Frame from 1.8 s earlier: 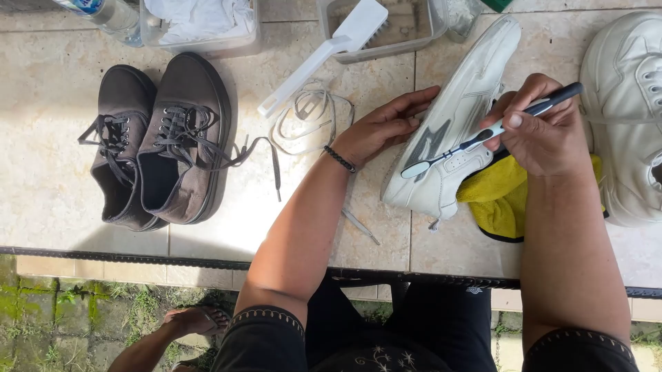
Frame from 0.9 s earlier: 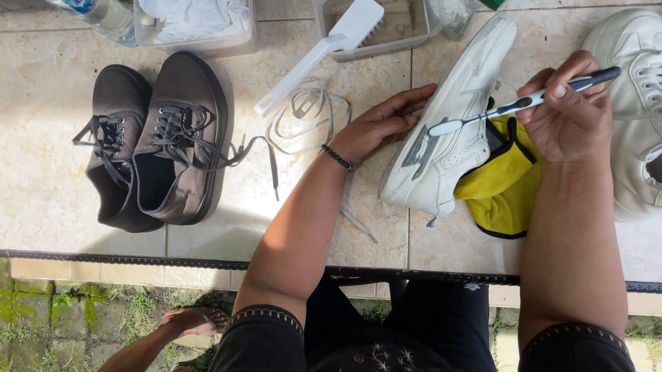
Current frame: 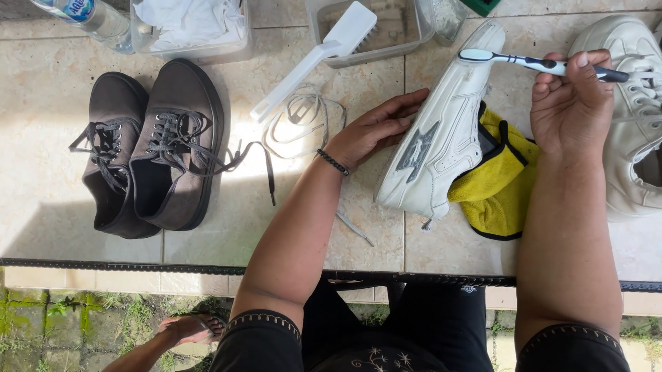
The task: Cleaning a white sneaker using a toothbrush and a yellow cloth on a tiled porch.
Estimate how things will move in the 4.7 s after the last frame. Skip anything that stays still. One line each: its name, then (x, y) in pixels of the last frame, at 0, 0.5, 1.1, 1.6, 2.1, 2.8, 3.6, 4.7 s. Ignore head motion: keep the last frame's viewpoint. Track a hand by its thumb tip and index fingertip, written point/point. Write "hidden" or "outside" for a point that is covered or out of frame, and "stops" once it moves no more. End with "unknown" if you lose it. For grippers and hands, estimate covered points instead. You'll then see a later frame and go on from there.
white sneaker with grey side logo: (443, 126) (439, 135) (440, 131) (439, 135) (438, 134) (436, 137) (428, 152) (419, 173)
white and black toothbrush: (543, 65) (527, 70) (346, 43) (346, 25) (335, 35) stops
left hand: (408, 124)/(425, 94) (407, 123)/(424, 95) (413, 132)/(427, 109) (413, 134)/(427, 119) (417, 133)/(426, 93) (419, 146)/(428, 92) (407, 148)/(422, 95) (414, 165)/(439, 113)
right hand: (576, 53)/(592, 61) (574, 65)/(570, 71) (356, 71)/(340, 53) (348, 77)/(336, 38) (267, 337)/(254, 290) (393, 359)/(385, 344) (500, 175)/(514, 163) (456, 99)/(446, 74)

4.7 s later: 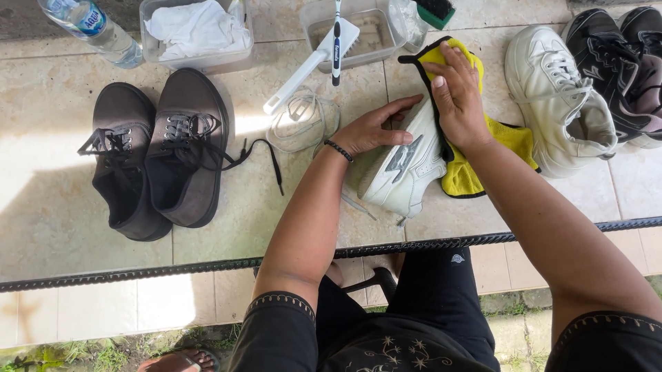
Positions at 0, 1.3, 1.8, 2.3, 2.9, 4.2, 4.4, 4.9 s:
yellow cloth with black trim: (478, 134) (463, 144) (462, 143) (460, 144) (460, 141) (474, 137) stops
right hand: (438, 78)/(424, 64) (457, 70)/(439, 67) (449, 74)/(438, 70) (471, 56)/(466, 63) (469, 49)/(477, 54) (467, 83)/(468, 83) (461, 79)/(466, 78) (464, 89)/(471, 91)

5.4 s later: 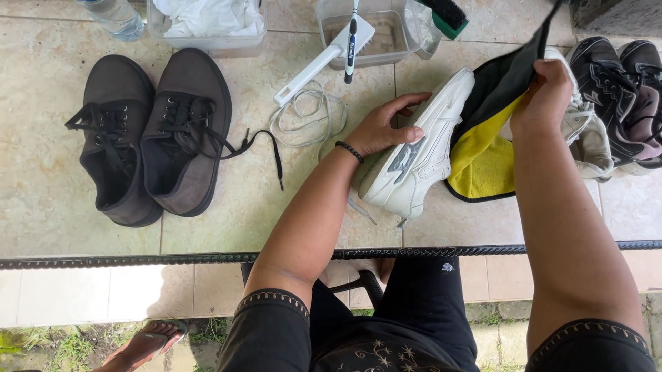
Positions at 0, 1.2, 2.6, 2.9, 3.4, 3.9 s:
yellow cloth with black trim: (490, 132) (460, 145) (469, 148) (475, 145) (479, 146) (471, 146)
right hand: (537, 70)/(546, 81) (464, 58)/(470, 69) (463, 58)/(460, 70) (455, 49)/(446, 65) (477, 73)/(465, 62) (463, 52)/(454, 57)

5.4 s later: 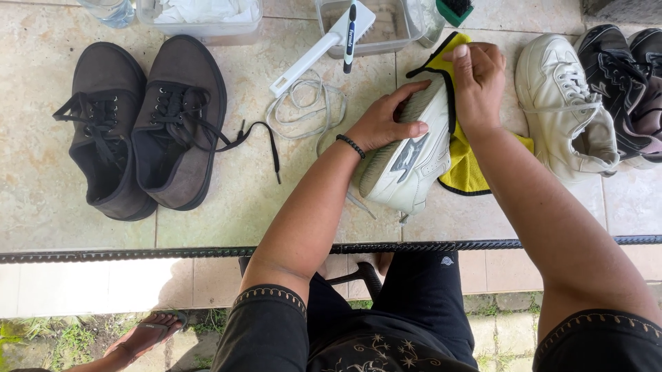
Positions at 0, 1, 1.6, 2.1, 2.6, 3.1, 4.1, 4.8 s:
yellow cloth with black trim: (462, 143) (467, 141) (470, 142) (466, 140) (471, 147) (480, 147) (469, 152) (463, 153)
left hand: (423, 128)/(430, 84) (421, 127)/(429, 85) (426, 128)/(421, 94) (401, 108)/(418, 87) (409, 80)/(417, 75) (408, 103)/(404, 91) (408, 203)/(391, 141) (408, 207)/(391, 142)
right hand: (460, 47)/(445, 54) (463, 70)/(466, 64) (441, 107)/(438, 109) (435, 104)/(437, 94) (431, 110)/(436, 111) (429, 108)/(433, 106) stops

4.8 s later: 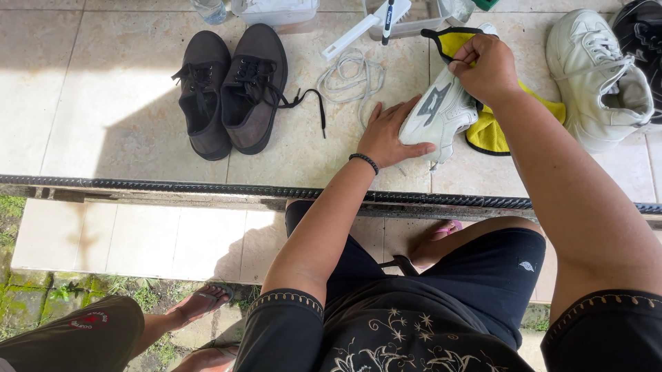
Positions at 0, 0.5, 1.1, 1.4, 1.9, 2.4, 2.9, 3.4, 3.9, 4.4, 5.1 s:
white sneaker with grey side logo: (445, 101) (444, 102) (446, 101) (445, 99) (448, 97) (456, 81) (439, 99) (451, 86) stops
yellow cloth with black trim: (488, 107) (490, 109) (501, 99) (502, 100) (502, 110) (488, 128) (480, 125) (486, 130) (488, 108) (503, 108) (480, 116)
left hand: (433, 149)/(420, 96) (433, 148)/(420, 96) (434, 148)/(422, 95) (435, 149)/(422, 95) (434, 148)/(417, 98) (427, 146)/(417, 110) (433, 142)/(420, 96) (428, 141)/(425, 105) (432, 139)/(422, 94) stops
right hand: (455, 66)/(458, 63) (456, 67)/(458, 63) (448, 84)/(447, 83) (450, 81)/(449, 82) (432, 103)/(431, 98) (402, 134)/(405, 123) (447, 71)/(449, 68) (416, 123)/(414, 121) (478, 19)/(492, 11) (471, 65)/(473, 42) (493, 37)/(489, 25)

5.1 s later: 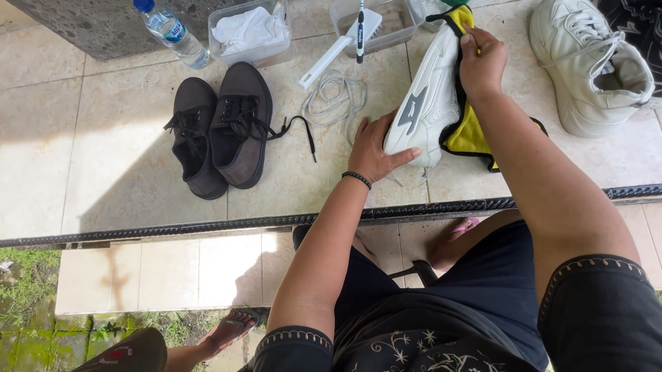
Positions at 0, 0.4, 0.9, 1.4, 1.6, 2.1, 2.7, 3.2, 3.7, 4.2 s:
yellow cloth with black trim: (470, 116) (491, 114) (487, 138) (473, 134) (469, 139) (474, 143) (473, 146) (471, 147) (478, 151) (476, 151)
left hand: (417, 151)/(402, 109) (417, 149)/(398, 108) (421, 151)/(398, 114) (414, 153)/(398, 124) (418, 150)/(399, 116) (419, 158)/(397, 117) (402, 134)/(395, 117) (383, 152)/(387, 111) (399, 141)/(405, 113) (394, 144)/(400, 122)
right hand: (468, 37)/(462, 25) (442, 71)/(438, 59) (418, 113)/(411, 108) (392, 131)/(389, 124) (384, 148)/(380, 142) (405, 130)/(401, 124) (400, 151)/(401, 118) (407, 147)/(403, 121) stops

